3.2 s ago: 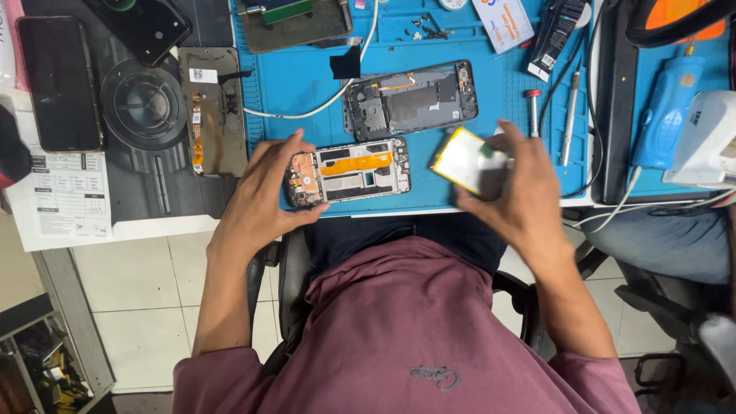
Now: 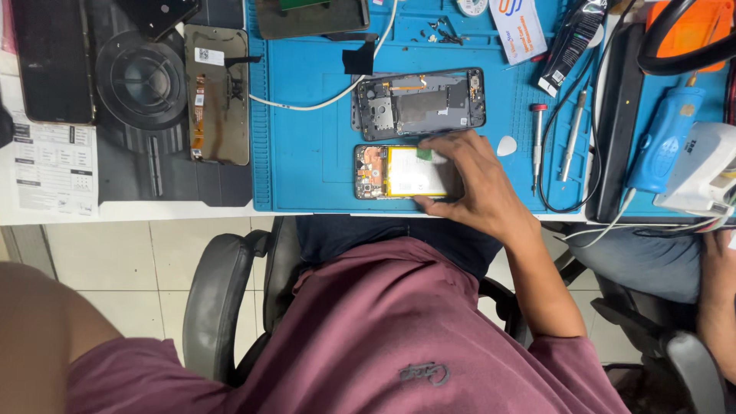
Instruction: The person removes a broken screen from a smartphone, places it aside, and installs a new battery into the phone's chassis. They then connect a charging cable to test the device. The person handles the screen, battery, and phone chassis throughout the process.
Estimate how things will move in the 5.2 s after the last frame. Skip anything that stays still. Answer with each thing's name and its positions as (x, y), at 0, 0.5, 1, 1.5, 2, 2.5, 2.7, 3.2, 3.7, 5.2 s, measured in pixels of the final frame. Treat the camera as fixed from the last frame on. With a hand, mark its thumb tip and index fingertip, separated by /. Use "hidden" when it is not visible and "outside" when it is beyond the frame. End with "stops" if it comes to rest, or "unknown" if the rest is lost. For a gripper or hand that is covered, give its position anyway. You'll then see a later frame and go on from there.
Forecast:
silver battery with yellow edges: (421, 173) (425, 174) (424, 174) (423, 175) (421, 175) (418, 175) (418, 176) (418, 174) (413, 164) (450, 169)
open phone chassis with copper shield: (412, 173) (414, 175) (413, 174) (413, 175) (410, 175) (407, 175) (407, 176) (407, 175) (404, 164) (452, 149)
left hand: (296, 397)/outside (374, 188)/(376, 164) (380, 199)/(379, 162) (380, 199)/(379, 163) (379, 199)/(376, 163) (376, 198)/(369, 167) (375, 201)/(370, 163) (377, 199)/(370, 161) (365, 199)/(354, 134) (480, 134)/(490, 118)
right hand: (418, 203)/(425, 144) (425, 202)/(427, 148) (426, 203)/(432, 149) (433, 199)/(435, 155) (431, 200)/(433, 162) (453, 195)/(471, 149) (451, 200)/(465, 157) (423, 210)/(432, 187) (431, 179)/(450, 117) (462, 188)/(476, 172)

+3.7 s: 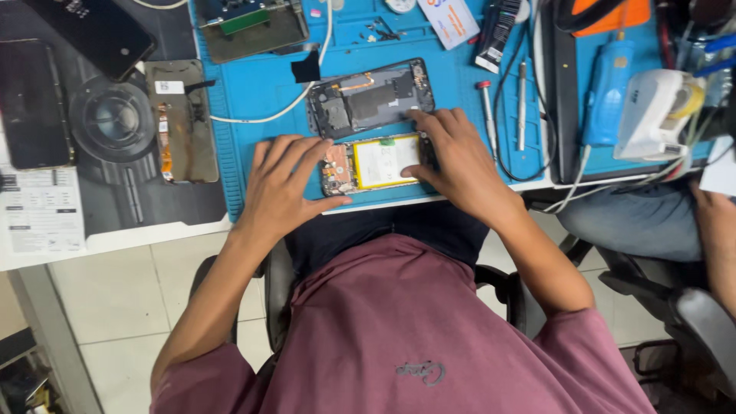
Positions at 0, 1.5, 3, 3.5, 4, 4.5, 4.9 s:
silver battery with yellow edges: (388, 162) (420, 160) (427, 189) (425, 196) (427, 198) (422, 196) (442, 204)
open phone chassis with copper shield: (378, 163) (417, 140) (433, 175) (426, 176) (427, 181) (420, 173) (442, 183)
left hand: (348, 204)/(326, 143) (437, 120)/(445, 104) (445, 171)/(445, 151) (437, 171)/(440, 158) (443, 172)/(448, 161) (442, 158)/(444, 149) (457, 159)/(468, 153)
right hand: (408, 174)/(414, 112) (436, 177)/(447, 160) (462, 170)/(472, 156) (449, 174)/(476, 152) (454, 182)/(475, 167) (494, 222)/(495, 221) (553, 198)/(558, 191)

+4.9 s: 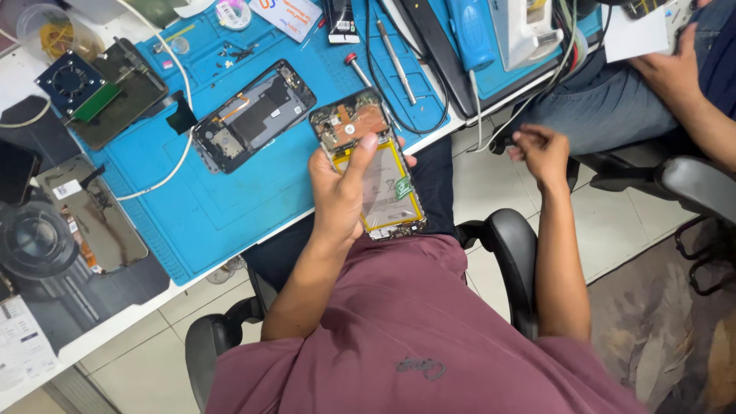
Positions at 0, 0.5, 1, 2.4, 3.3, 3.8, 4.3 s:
silver battery with yellow edges: (378, 185) (385, 183) (385, 182) (381, 163) (386, 163) (390, 171) (410, 218)
open phone chassis with copper shield: (369, 166) (377, 166) (377, 164) (372, 149) (378, 149) (381, 153) (406, 190)
white charging cable: (517, 114) (524, 113) (524, 115) (523, 111) (546, 104) (541, 100) (508, 176)
left hand: (370, 137)/(381, 127) (372, 135)/(390, 129) (368, 137)/(388, 128) (356, 133)/(378, 110) (360, 133)/(381, 110) (353, 136)/(383, 107) (358, 178)/(413, 125)
right hand: (512, 129)/(515, 121) (526, 76)/(527, 85) (531, 82)/(531, 86) (534, 88)/(543, 75) (556, 76)/(566, 77) (547, 84)/(547, 81) (486, 192)/(483, 186)

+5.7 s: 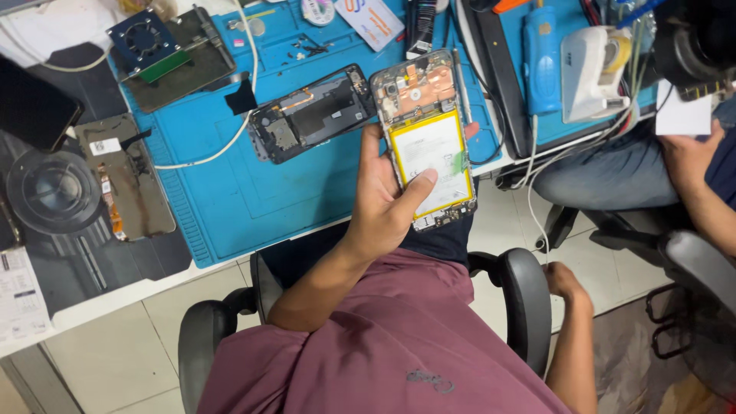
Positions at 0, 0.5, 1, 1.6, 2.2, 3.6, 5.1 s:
silver battery with yellow edges: (431, 164) (407, 119) (406, 125) (398, 133) (391, 142) (371, 124) (398, 137)
open phone chassis with copper shield: (424, 140) (396, 100) (394, 102) (378, 104) (374, 118) (352, 100) (395, 133)
white charging cable: (538, 228) (515, 230) (488, 195) (489, 190) (489, 196) (532, 205) (578, 117)
left hand: (435, 169)/(414, 105) (429, 173)/(385, 78) (434, 184)/(374, 72) (434, 184)/(345, 81) (429, 187)/(350, 91) (412, 179)/(337, 73) (352, 206)/(409, 100)
right hand: (531, 260)/(540, 276) (516, 258)/(512, 241) (455, 230)/(450, 217) (456, 224)/(445, 217) (436, 214)/(437, 211) (500, 225)/(502, 220) (445, 214)/(483, 190)

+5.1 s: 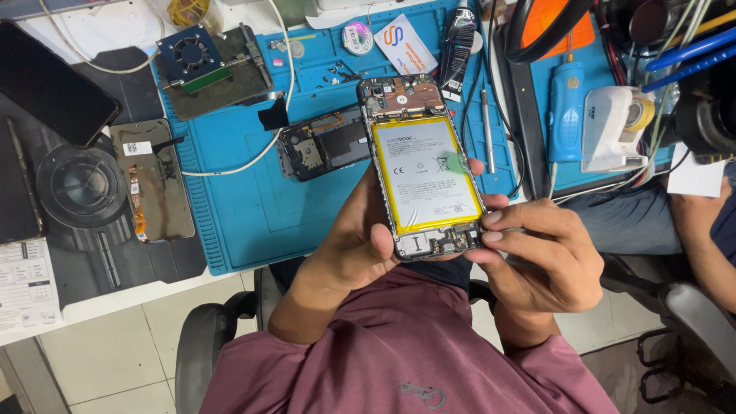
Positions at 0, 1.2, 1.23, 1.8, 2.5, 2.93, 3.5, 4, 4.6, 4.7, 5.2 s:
silver battery with yellow edges: (425, 174) (425, 211) (425, 211) (422, 217) (421, 218) (417, 222) (418, 230) (423, 241) (404, 215) (401, 198) (408, 185)
open phone chassis with copper shield: (421, 167) (434, 193) (434, 194) (432, 196) (429, 196) (423, 199) (421, 208) (424, 218) (399, 192) (396, 177) (404, 165)
white charging cable: (598, 191) (598, 191) (598, 191) (598, 191) (598, 191) (598, 191) (598, 191) (598, 191) (598, 191) (598, 191) (642, 211)
left hand: (378, 239)/(438, 137) (431, 225)/(432, 187) (431, 225)/(432, 186) (430, 230)/(428, 188) (429, 225)/(426, 184) (430, 230)/(432, 193) (430, 243)/(429, 203) (424, 213)/(424, 194) (388, 163)/(415, 155) (382, 149)/(410, 143) (383, 141)/(412, 121)
right hand: (458, 247)/(498, 229) (452, 181)/(466, 174) (452, 179)/(466, 172) (446, 175)/(464, 164) (441, 181)/(464, 167) (432, 191)/(447, 178) (435, 211)/(447, 201) (437, 218)/(450, 205) (667, 218)/(701, 224) (621, 211)/(646, 207) (544, 188)/(550, 189)

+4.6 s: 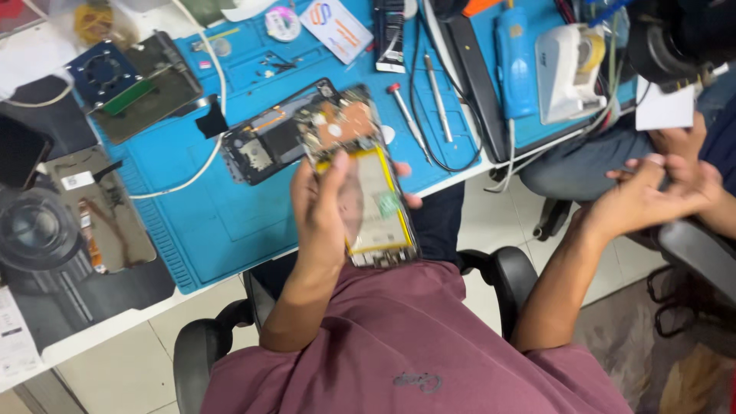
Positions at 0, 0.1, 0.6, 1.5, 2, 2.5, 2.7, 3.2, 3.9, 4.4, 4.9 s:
silver battery with yellow edges: (369, 201) (366, 184) (370, 168) (374, 141) (372, 140) (373, 142) (361, 148) (366, 153) (370, 142) (371, 150) (366, 160)
open phone chassis with copper shield: (360, 178) (356, 163) (363, 149) (367, 124) (366, 125) (360, 124) (339, 128) (342, 130) (360, 127) (360, 134) (348, 144)
white charging cable: (541, 149) (541, 149) (537, 152) (548, 144) (549, 145) (524, 199) (523, 209) (531, 212) (508, 240) (491, 252) (484, 257)
left hand: (341, 151)/(370, 137) (335, 137)/(364, 125) (335, 128)/(363, 102) (407, 198)/(345, 92) (402, 194)/(344, 91) (415, 195)/(321, 105) (411, 193)/(301, 121) (419, 202)/(307, 128) (408, 195)/(339, 102) (413, 202)/(339, 110) (414, 205)/(334, 125)
right hand: (650, 156)/(685, 156) (606, 156)/(630, 147) (525, 145)/(531, 145) (550, 125)/(552, 125) (551, 126)/(552, 127) (491, 208)/(491, 209) (494, 238)/(493, 239) (498, 269)/(495, 266) (481, 228)/(486, 211) (442, 232)/(454, 213) (432, 228)/(448, 212)

